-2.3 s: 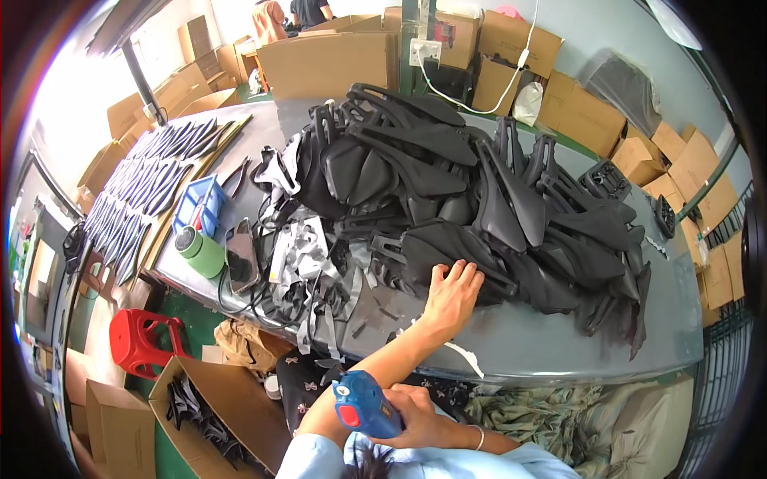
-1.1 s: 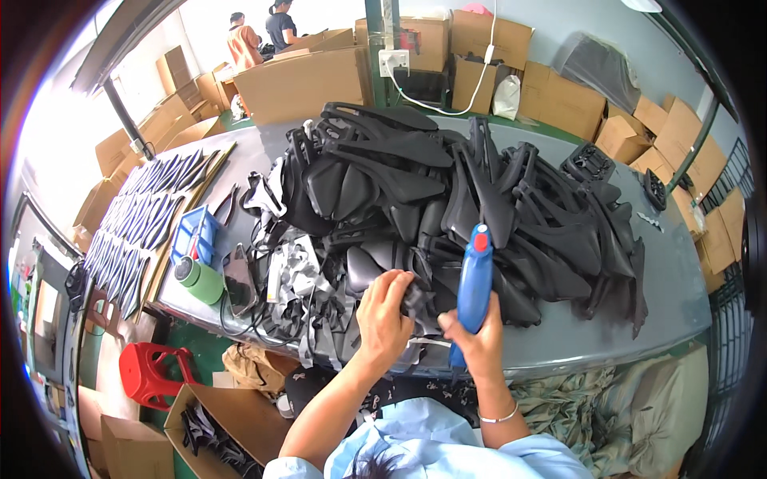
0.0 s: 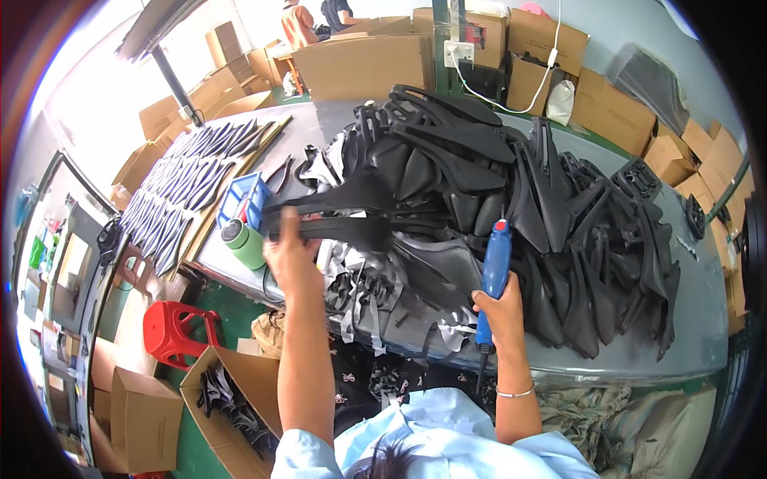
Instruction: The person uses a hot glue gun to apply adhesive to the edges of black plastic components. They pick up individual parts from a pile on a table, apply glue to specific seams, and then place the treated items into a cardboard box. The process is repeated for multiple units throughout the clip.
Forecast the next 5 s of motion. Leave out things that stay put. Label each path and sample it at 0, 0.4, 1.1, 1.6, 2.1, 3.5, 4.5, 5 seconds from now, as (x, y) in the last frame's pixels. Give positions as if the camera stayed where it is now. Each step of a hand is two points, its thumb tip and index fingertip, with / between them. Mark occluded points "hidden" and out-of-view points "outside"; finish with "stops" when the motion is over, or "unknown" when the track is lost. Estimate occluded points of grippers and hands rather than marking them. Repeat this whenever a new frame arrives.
blue electric hand tool with red switch: (494, 275) (518, 284) (396, 312) (370, 365) (353, 395) (366, 302) (354, 386) (356, 393)
black forked saddle-shaped piece: (348, 213) (317, 237) (357, 368) (295, 359) (274, 364) (317, 394) (239, 400) (224, 399)
left hand: (282, 208)/(287, 210) (247, 274)/(258, 265) (328, 363)/(320, 339) (268, 372)/(276, 349) (268, 391)/(264, 364) (325, 389)/(343, 356) (244, 388)/(258, 356) (250, 383)/(249, 361)
right hand: (480, 292)/(494, 275) (481, 301)/(507, 288) (399, 360)/(405, 313) (380, 404)/(384, 360) (376, 425)/(364, 387) (354, 369)/(366, 322) (367, 430)/(366, 381) (373, 426)/(368, 383)

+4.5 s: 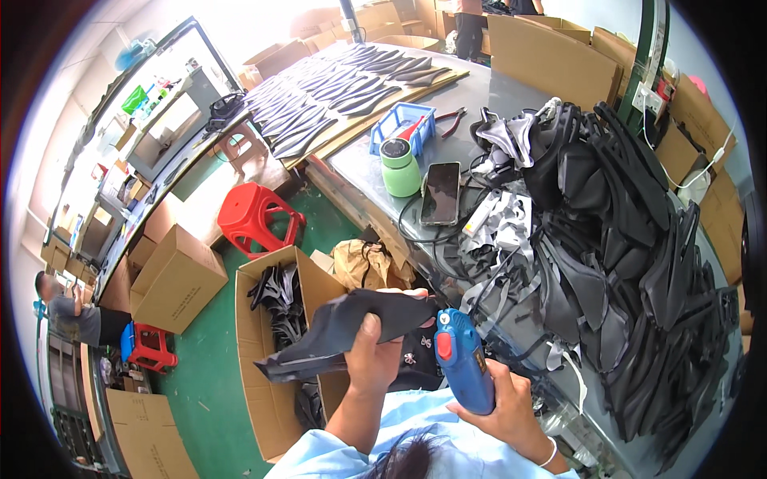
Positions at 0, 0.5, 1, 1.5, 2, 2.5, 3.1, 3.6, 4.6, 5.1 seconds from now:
blue electric hand tool with red switch: (464, 362) (459, 368) (456, 370) (456, 367) (448, 377) (447, 381) (432, 374) (458, 371) (458, 383) (444, 388)
black forked saddle-shaped piece: (348, 328) (331, 322) (330, 336) (326, 323) (365, 282) (374, 334) (380, 316) (361, 355) (323, 327) (326, 311)
left hand: (365, 319)/(393, 290) (377, 316)/(384, 292) (396, 318)/(396, 291) (412, 323)/(413, 300) (413, 339)/(428, 318) (445, 355)/(449, 335) (394, 323)/(417, 281) (386, 322)/(389, 292) (388, 338)/(401, 325) (400, 356)/(414, 338)
right hand: (448, 408)/(480, 362) (453, 406)/(480, 364) (450, 408)/(476, 367) (450, 407)/(477, 366) (446, 416)/(468, 374) (437, 437)/(459, 383) (437, 417)/(453, 371) (452, 412)/(476, 368) (461, 420)/(479, 379) (460, 419)/(466, 384)

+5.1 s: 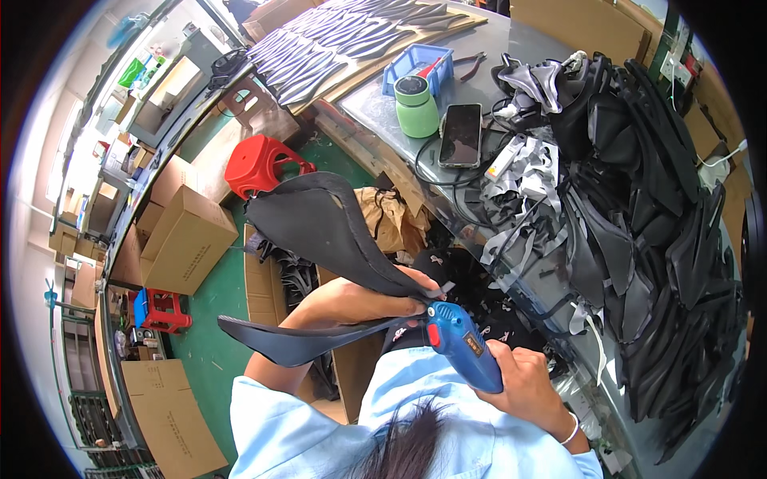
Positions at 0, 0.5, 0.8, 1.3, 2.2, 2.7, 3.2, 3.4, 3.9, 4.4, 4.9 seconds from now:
blue electric hand tool with red switch: (464, 346) (457, 339) (463, 331) (465, 329) (456, 326) (453, 336) (561, 255) (546, 259) (476, 320) (478, 325) (460, 333)
black forked saddle-shaped piece: (336, 257) (354, 252) (372, 254) (377, 273) (381, 280) (374, 375) (459, 315) (445, 302) (373, 274) (366, 266) (349, 262)
left hand: (419, 310)/(434, 289) (416, 312)/(431, 268) (362, 233)/(354, 197) (368, 262)/(352, 229) (410, 281)/(410, 250) (431, 330)/(444, 298) (456, 343)/(482, 312) (435, 305)/(458, 277) (367, 296)/(380, 260) (373, 279)/(383, 250) (385, 285)/(385, 263)
right hand: (479, 382)/(488, 344) (459, 381)/(477, 338) (460, 377)/(482, 333) (456, 378)/(481, 329) (465, 365)/(482, 324) (461, 370)/(484, 327) (511, 306)/(546, 269) (494, 312)/(536, 276) (462, 363)/(497, 320) (477, 363)/(501, 324) (467, 364)/(486, 328)

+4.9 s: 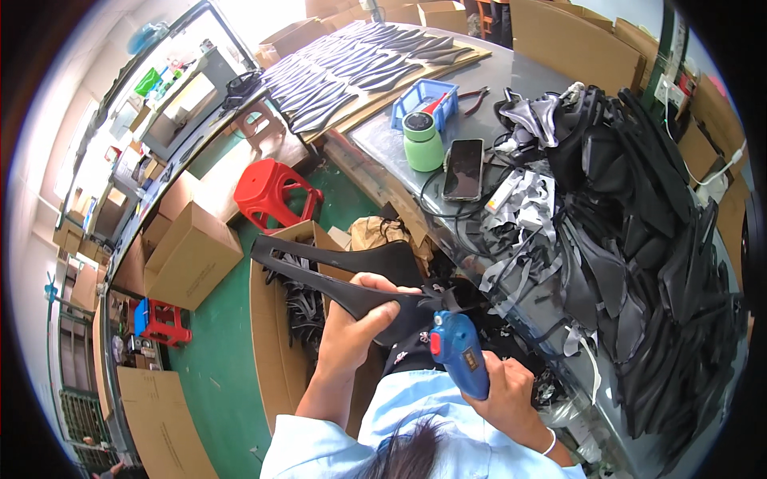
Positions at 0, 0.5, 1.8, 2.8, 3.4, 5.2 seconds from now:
blue electric hand tool with red switch: (459, 354) (485, 347) (611, 341) (629, 339) (592, 352) (463, 345)
black forked saddle-shaped piece: (360, 285) (292, 347) hidden hidden hidden hidden
black forked saddle-shaped piece: (602, 281) (602, 281) (583, 278) (555, 325) (530, 372) (444, 267)
left hand: (391, 307)/(391, 288) (285, 350)/(287, 347) (562, 294)/(547, 277) (532, 343)/(520, 341) (619, 284)/(602, 286) (413, 340)/(428, 287)
right hand: (465, 384)/(484, 350) (475, 385)/(497, 348) (575, 352)/(598, 347) (605, 348)/(622, 337) (567, 381)/(587, 360) (452, 390)/(483, 347)

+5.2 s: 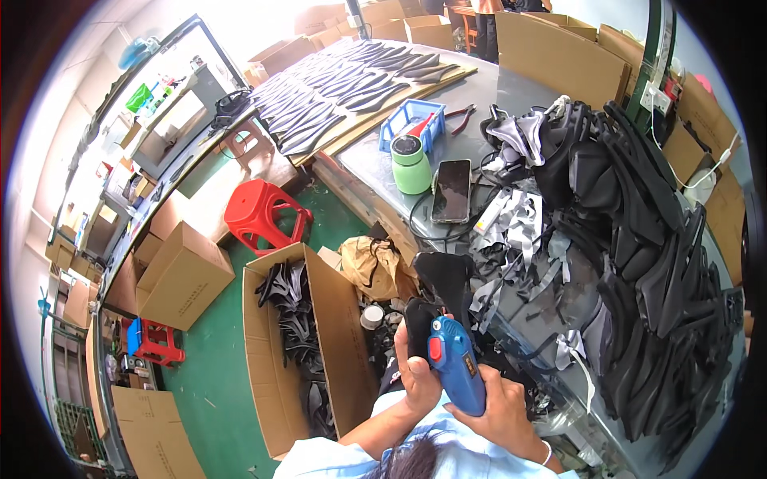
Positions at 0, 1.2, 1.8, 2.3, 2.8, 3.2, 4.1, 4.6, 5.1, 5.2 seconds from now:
blue electric hand tool with red switch: (457, 365) (515, 331) (474, 371) (468, 374) (469, 375) (460, 381) (467, 359) (469, 374) stops
black forked saddle-shaped piece: (435, 293) (392, 323) (351, 321) (350, 337) (341, 308) (381, 289) (413, 329) (365, 365) (357, 375) (346, 366)
left hand: (407, 365)/(419, 312) (399, 318)/(420, 294) (369, 312)/(375, 284) (409, 328)/(404, 299) (424, 336)/(428, 313) (431, 348)/(443, 324) (439, 387)/(465, 339) (397, 325)/(392, 301) (421, 339)/(419, 320) (424, 343)/(426, 324)
right hand: (447, 409)/(476, 366) (485, 382)/(519, 339) (472, 409)/(494, 368) (463, 414)/(488, 373) (471, 411)/(490, 372) (461, 418)/(481, 378) (453, 407)/(479, 362) (458, 417)/(486, 374) stops

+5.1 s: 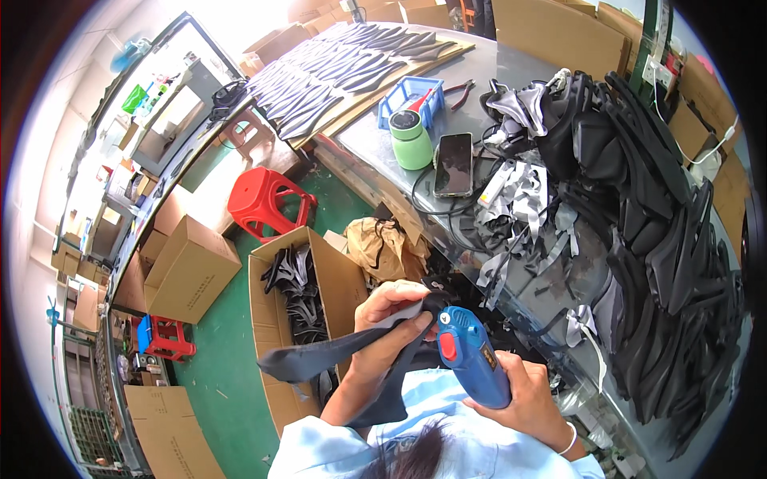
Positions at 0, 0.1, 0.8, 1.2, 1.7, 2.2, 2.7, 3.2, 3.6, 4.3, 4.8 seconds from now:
blue electric hand tool with red switch: (472, 357) (473, 355) (461, 367) (452, 368) (468, 352) (519, 271) (528, 275) (467, 365) (468, 362) (469, 357) (470, 354)
black forked saddle-shaped piece: (360, 353) (348, 344) (318, 302) (342, 307) (365, 295) (436, 340) (433, 339) (365, 290) (383, 300) (390, 325) (389, 325)
left hand: (425, 314)/(422, 294) (428, 318)/(430, 299) (414, 335)/(425, 316) (430, 335)/(444, 313) (353, 271)/(342, 239) (459, 327)/(464, 308) (442, 315)/(450, 290) (358, 261)/(353, 234) (379, 277)/(370, 246) (408, 307)/(391, 276) (421, 312)/(413, 283)
right hand: (466, 400)/(492, 354) (467, 401)/(493, 354) (475, 398)/(483, 363) (463, 402)/(474, 365) (468, 391)/(488, 349) (481, 332)/(527, 283) (497, 347)/(520, 296) (473, 405)/(488, 365) (466, 407)/(483, 362) (459, 407)/(485, 358) (469, 395)/(492, 353)

